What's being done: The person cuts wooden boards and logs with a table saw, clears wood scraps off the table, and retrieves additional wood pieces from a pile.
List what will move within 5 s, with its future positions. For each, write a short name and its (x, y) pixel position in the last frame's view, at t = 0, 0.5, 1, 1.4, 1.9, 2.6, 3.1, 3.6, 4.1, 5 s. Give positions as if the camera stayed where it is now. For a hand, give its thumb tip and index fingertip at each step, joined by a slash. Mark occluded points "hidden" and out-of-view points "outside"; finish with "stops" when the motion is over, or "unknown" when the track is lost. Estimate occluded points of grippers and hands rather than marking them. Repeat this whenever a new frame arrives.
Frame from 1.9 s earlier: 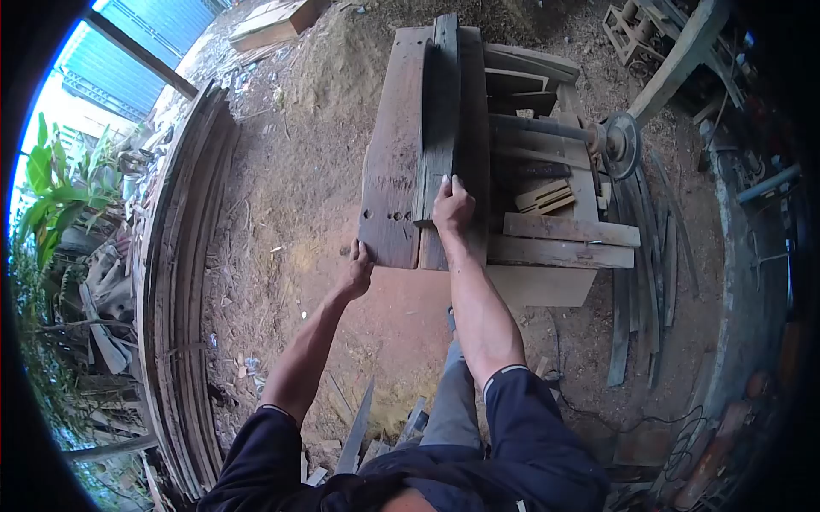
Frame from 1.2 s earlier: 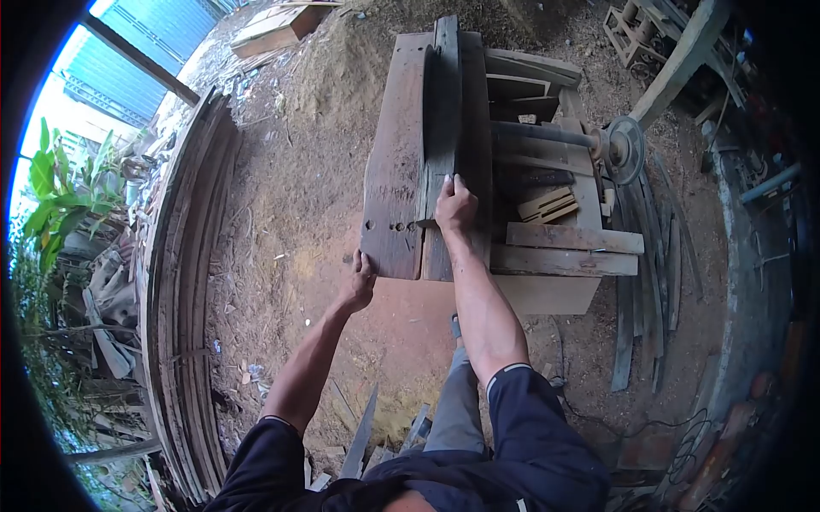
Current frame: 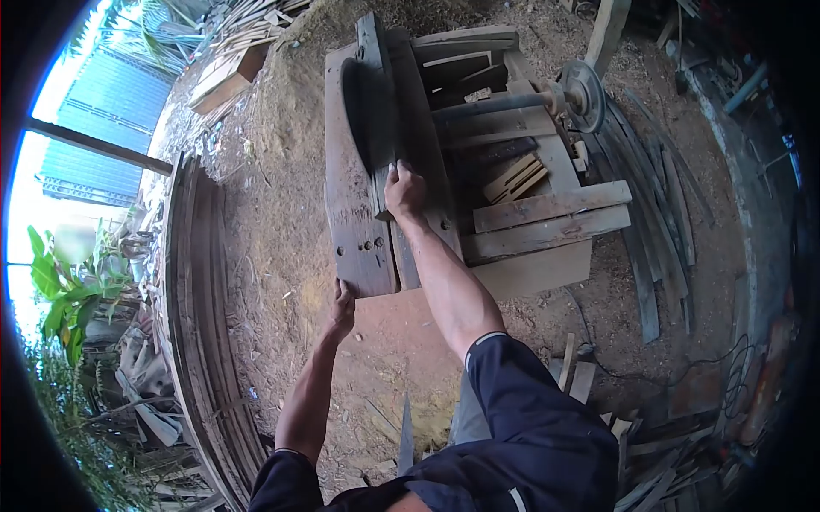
weathered gray wooden beam: (378, 110) (377, 105) (377, 100) (374, 89) (367, 83) (365, 86) (366, 84) (362, 85) (365, 82) (372, 72)
thin reddish wood strip: hidden hidden hidden hidden (358, 102) (347, 102) (344, 110) (338, 112) stops
left hand: (351, 295)/(342, 280) (347, 304)/(340, 279) (350, 303)/(340, 278) (350, 305)/(341, 279) (328, 199)/(328, 198) (357, 148)/(355, 164) (348, 157)/(352, 157) (331, 158)/(331, 163) stops
right hand: (392, 167)/(398, 163) (392, 155)/(396, 154) (389, 148)/(394, 147) (387, 126)/(389, 128) (384, 128)/(401, 131) (386, 126)/(402, 136) (386, 127)/(402, 137) (382, 126)/(399, 135) (392, 123)/(411, 129) (408, 137)/(434, 126)

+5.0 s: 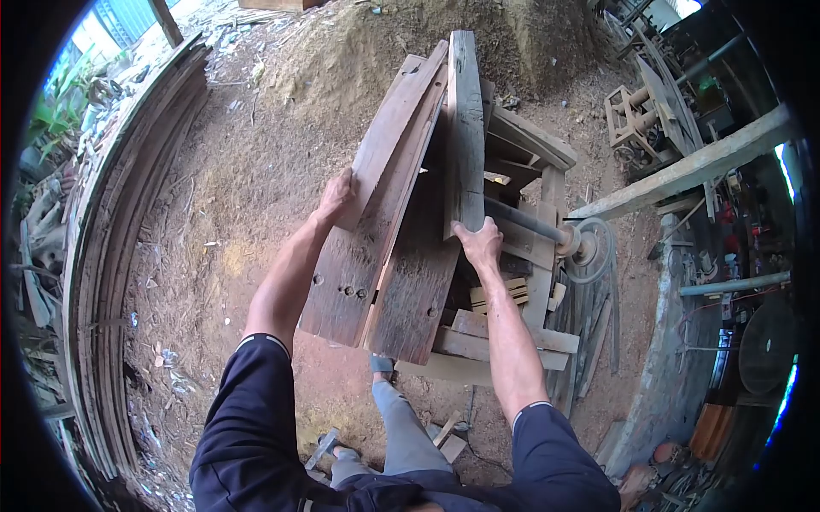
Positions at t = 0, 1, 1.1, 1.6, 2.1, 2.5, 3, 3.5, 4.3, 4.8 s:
weathered gray wooden beam: (465, 134) (449, 238) (445, 239) (448, 256) (417, 353) (418, 395) (443, 415) (434, 414) (428, 444) (400, 448)
thin reddish wood strip: (388, 132) (224, 346) (177, 345) hidden hidden hidden hidden hidden hidden hidden
left hand: (355, 177)/(350, 178) (253, 414)/(252, 406) (216, 417)/(220, 412) unknown
right hand: (455, 224)/(480, 225) (401, 366)/(438, 363) (402, 363)/(437, 361) (397, 367)/(432, 372) (360, 463)/(395, 466) outside/(399, 497) (422, 507)/(415, 500) (408, 511)/(421, 503) outside outside

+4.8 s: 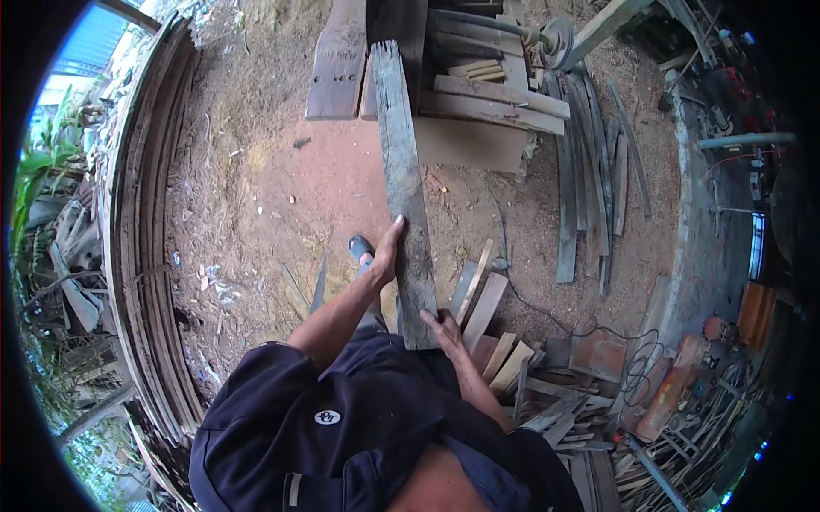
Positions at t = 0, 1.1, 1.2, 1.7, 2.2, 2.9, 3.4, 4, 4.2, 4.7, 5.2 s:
weathered gray wooden beam: (405, 192) (363, 177) (365, 182) (360, 199) (346, 212) (352, 213) (363, 216) (372, 207) (381, 212) (380, 214) (392, 211)
left hand: (401, 220)/(418, 228) (342, 217)/(351, 226) (346, 226)/(353, 229) (341, 249)/(361, 255) (352, 260)/(375, 265) (337, 255)/(367, 257) (345, 262)/(372, 265) (375, 269)/(363, 269) (372, 270)/(360, 266) (366, 256)/(375, 258) (383, 260)/(375, 241)
right hand: (424, 315)/(433, 311) (355, 302)/(356, 308) (364, 307)/(365, 312) (356, 332)/(384, 324) (352, 338)/(384, 319) (372, 332)/(382, 315) (392, 319)/(381, 314) (388, 321)/(395, 311) (402, 311)/(384, 310) (397, 319)/(390, 313) (405, 319)/(403, 311)

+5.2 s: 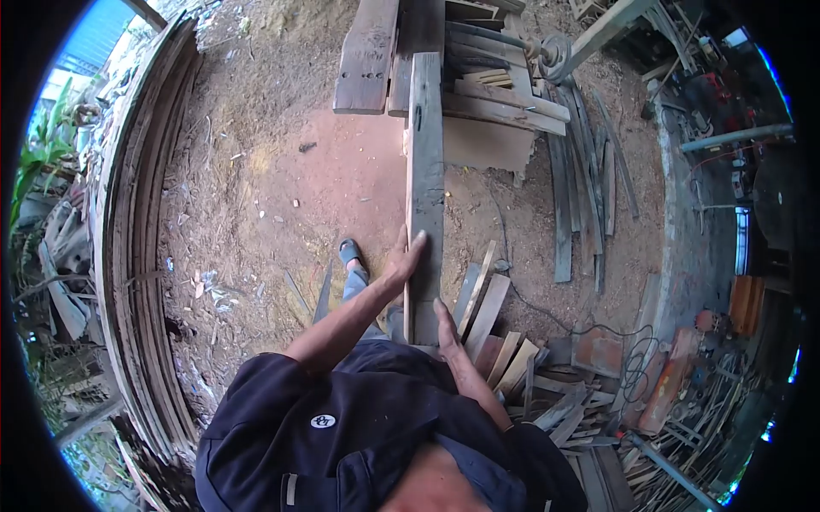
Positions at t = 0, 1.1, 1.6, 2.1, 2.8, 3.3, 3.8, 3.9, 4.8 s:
weathered gray wooden beam: (425, 195) (402, 174) (406, 172) (394, 165) (390, 167) (389, 164) (381, 177) (386, 185) (398, 181)
left hand: (423, 236)/(407, 224) (394, 258)/(382, 245) (403, 254)/(386, 242) (381, 262)/(374, 252) (375, 262)/(370, 251) (371, 264)/(365, 251) (367, 287)/(364, 278) (381, 289)/(377, 282) (396, 219)/(417, 196)
right hand: (438, 301)/(430, 297) (406, 284)/(407, 280) (421, 281)/(417, 279) (399, 281)/(399, 277) (390, 281)/(392, 276) (385, 283)/(387, 275) (379, 311)/(388, 297) (394, 313)/(400, 298) (430, 316)/(463, 303)

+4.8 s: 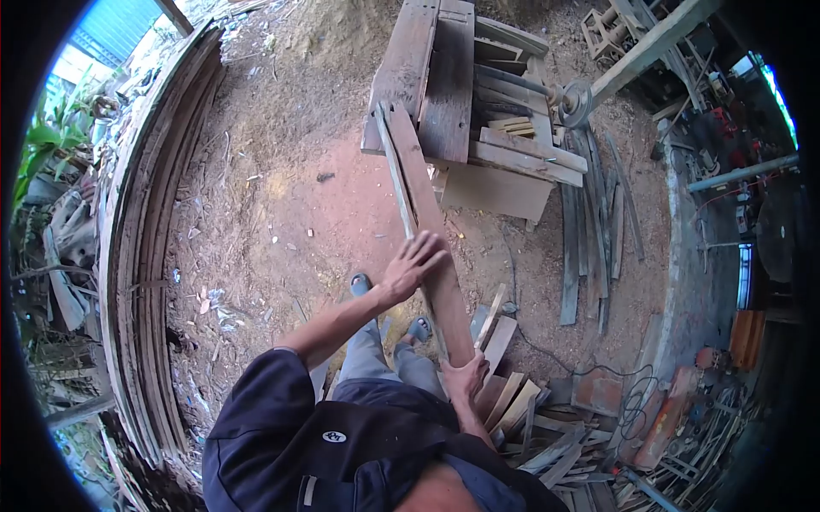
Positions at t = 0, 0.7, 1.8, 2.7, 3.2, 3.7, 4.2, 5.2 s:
weathered gray wooden beam: (425, 233) (431, 226) (517, 180) (522, 140) (519, 134) (519, 128) (518, 126) (517, 139)
left hand: (421, 271)/(443, 250) (435, 244)/(443, 251) (511, 165)/(489, 182) (509, 122)/(503, 141) (507, 120)/(503, 138) (511, 113)/(508, 132) (511, 115)/(506, 135) (507, 129)/(509, 139)
right hand: (446, 363)/(478, 352) (467, 363)/(501, 357) (599, 227)/(590, 228) (611, 179)/(605, 188) (612, 170)/(605, 180) (612, 161)/(607, 172) (612, 159)/(607, 170) (610, 172)/(608, 182)

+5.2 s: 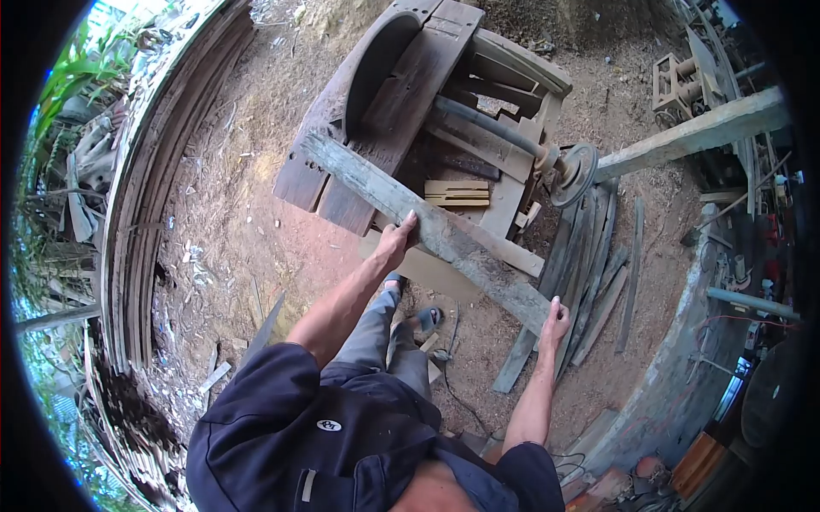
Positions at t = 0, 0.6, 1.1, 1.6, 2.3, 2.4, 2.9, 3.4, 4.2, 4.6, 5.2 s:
weathered gray wooden beam: (429, 225) (437, 214) (438, 204) (440, 198) (443, 191) (443, 190) (458, 217) (494, 318) (580, 394) (629, 361) (629, 361)
left hand: (411, 213)/(420, 222) (413, 192)/(415, 211) (418, 184)/(419, 202) (420, 178)/(421, 195) (425, 170)/(424, 184) (426, 168)/(424, 181) (439, 174)/(440, 188) (495, 398)/(502, 345) (601, 408)/(601, 392) (472, 403)/(474, 382) (356, 340)/(345, 340)
right hand: (557, 299)/(551, 308) (562, 281)/(556, 288) (565, 272)/(559, 281) (567, 268)/(562, 277) (567, 264)/(562, 275) (566, 266)/(561, 275) (545, 320)/(540, 328) (502, 422)/(491, 406) (492, 474)/(490, 458) (479, 424)/(471, 426) (490, 398)/(480, 395)

